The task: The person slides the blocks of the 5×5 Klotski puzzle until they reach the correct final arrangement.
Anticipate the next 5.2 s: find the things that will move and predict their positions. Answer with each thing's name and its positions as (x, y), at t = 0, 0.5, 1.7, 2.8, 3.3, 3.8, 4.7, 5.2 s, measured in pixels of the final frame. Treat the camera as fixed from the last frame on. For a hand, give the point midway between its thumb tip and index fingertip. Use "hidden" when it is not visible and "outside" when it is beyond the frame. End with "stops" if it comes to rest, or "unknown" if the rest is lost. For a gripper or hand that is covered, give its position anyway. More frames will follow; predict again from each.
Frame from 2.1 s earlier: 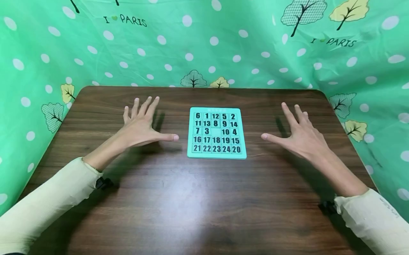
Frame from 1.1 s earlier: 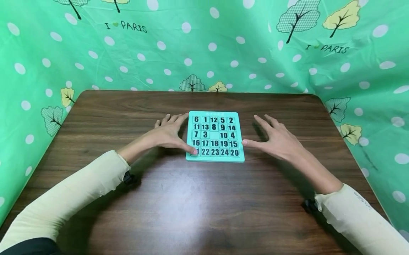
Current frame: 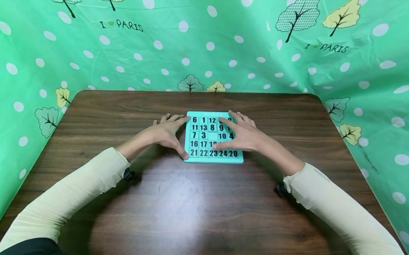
tile numbered 8: (212, 127) (213, 130) (213, 136) stops
tile numbered 11: (195, 127) (195, 127) (195, 127) (195, 127) (195, 127) (196, 127) (204, 128) (204, 128)
tile numbered 13: (203, 127) (203, 127) (203, 127) (203, 127) (212, 128) stops
right hand: (223, 131) (214, 130) (202, 134) (210, 136) (215, 140) (199, 141) (199, 133) (205, 137)

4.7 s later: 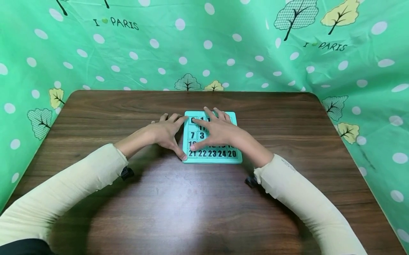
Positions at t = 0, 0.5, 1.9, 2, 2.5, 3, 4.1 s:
tile numbered 2: hidden hidden (228, 120) (228, 120) (219, 120) stops
tile numbered 5: (219, 120) (219, 120) (219, 120) (219, 120) (210, 120) stops
tile numbered 12: (211, 120) (211, 120) (211, 120) (211, 120) (202, 120) stops
right hand: (198, 134) (203, 137) (228, 131) (231, 130) (228, 132) (235, 143) (236, 149)

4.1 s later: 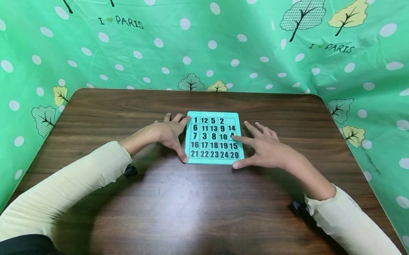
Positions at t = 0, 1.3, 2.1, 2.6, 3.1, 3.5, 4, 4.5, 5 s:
tile numbered 3: (204, 136) (204, 136) (207, 135) (214, 137) stops
tile numbered 7: (195, 136) (195, 136) (197, 135) (205, 136) (197, 136) stops
tile numbered 8: (214, 137) (214, 136) (220, 137) (223, 137) stops
tile numbered 11: (204, 128) (204, 128) (204, 128) (204, 128) (204, 128) (205, 130) (205, 137) stops
tile numbered 13: (213, 128) (213, 128) (213, 128) (213, 128) (213, 128) (213, 128) (213, 128) (208, 129) (204, 128)
right hand: (239, 151) (221, 148) (203, 151) (213, 143) (206, 147) (211, 141) (225, 140) (224, 141) (222, 140)

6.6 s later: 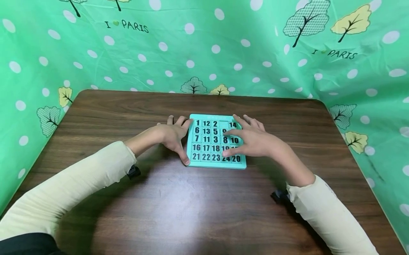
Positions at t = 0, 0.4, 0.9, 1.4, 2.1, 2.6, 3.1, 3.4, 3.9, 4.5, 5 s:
tile numbered 2: (215, 124) (215, 124) (215, 124) (215, 124) (215, 124) (207, 123) stops
tile numbered 5: (215, 132) (216, 132) hidden hidden hidden (225, 132) (225, 132) (225, 132) (225, 132) (225, 132) (225, 140)
tile numbered 8: (225, 140) (225, 140) (225, 140) (225, 140) (225, 140) (225, 140) (225, 140) (225, 140) (226, 141) (216, 139) (216, 139)
tile numbered 13: (206, 131) (206, 131) (206, 131) (216, 131) (216, 132) (216, 132) (216, 132) (216, 130) (215, 124) stops
right hand: (228, 144) (222, 141) (221, 142) (221, 143) (216, 141) (216, 137) (225, 153) (224, 153) (231, 149) (231, 143) (229, 137)

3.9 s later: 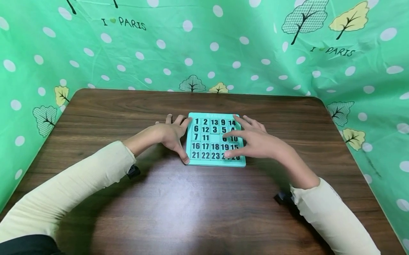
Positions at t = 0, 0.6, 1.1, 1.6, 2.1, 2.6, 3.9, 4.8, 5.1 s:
tile numbered 8: (225, 139) (215, 138) stops
tile numbered 9: (223, 123) (223, 123) (223, 122) (224, 130) (224, 130) (223, 130) (215, 130) stops
tile numbered 13: (214, 122) (214, 122) (214, 122) (215, 122) (224, 125) (224, 125) (224, 125) (225, 130) (234, 130)
tile numbered 14: (232, 123) (232, 123) (232, 123) (232, 123) (232, 123) (232, 123) (224, 123) stops
right hand: (230, 147) (230, 142) (228, 135) (220, 132) (222, 140) (228, 139) (232, 135) (233, 140) (239, 141)

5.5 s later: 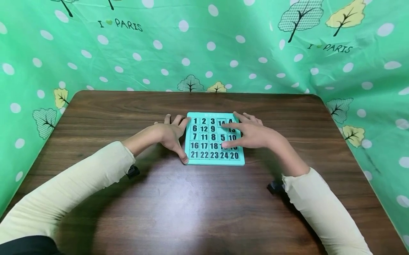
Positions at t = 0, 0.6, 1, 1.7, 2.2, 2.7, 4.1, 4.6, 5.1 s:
tile numbered 4: (231, 122) (222, 121) (221, 121) (221, 121) (221, 121) (221, 121) (221, 121) (216, 122) (213, 121)
tile numbered 5: (223, 137) (223, 137) (223, 137) (223, 137) (222, 130) stops
tile numbered 14: (222, 124) (222, 129) (222, 129) (232, 130) (231, 130) (231, 130) (231, 130) (231, 130) hidden
right hand: (228, 136) (232, 131) (237, 138) (235, 144) (229, 142) (241, 146) (220, 135) (222, 132) (229, 138)

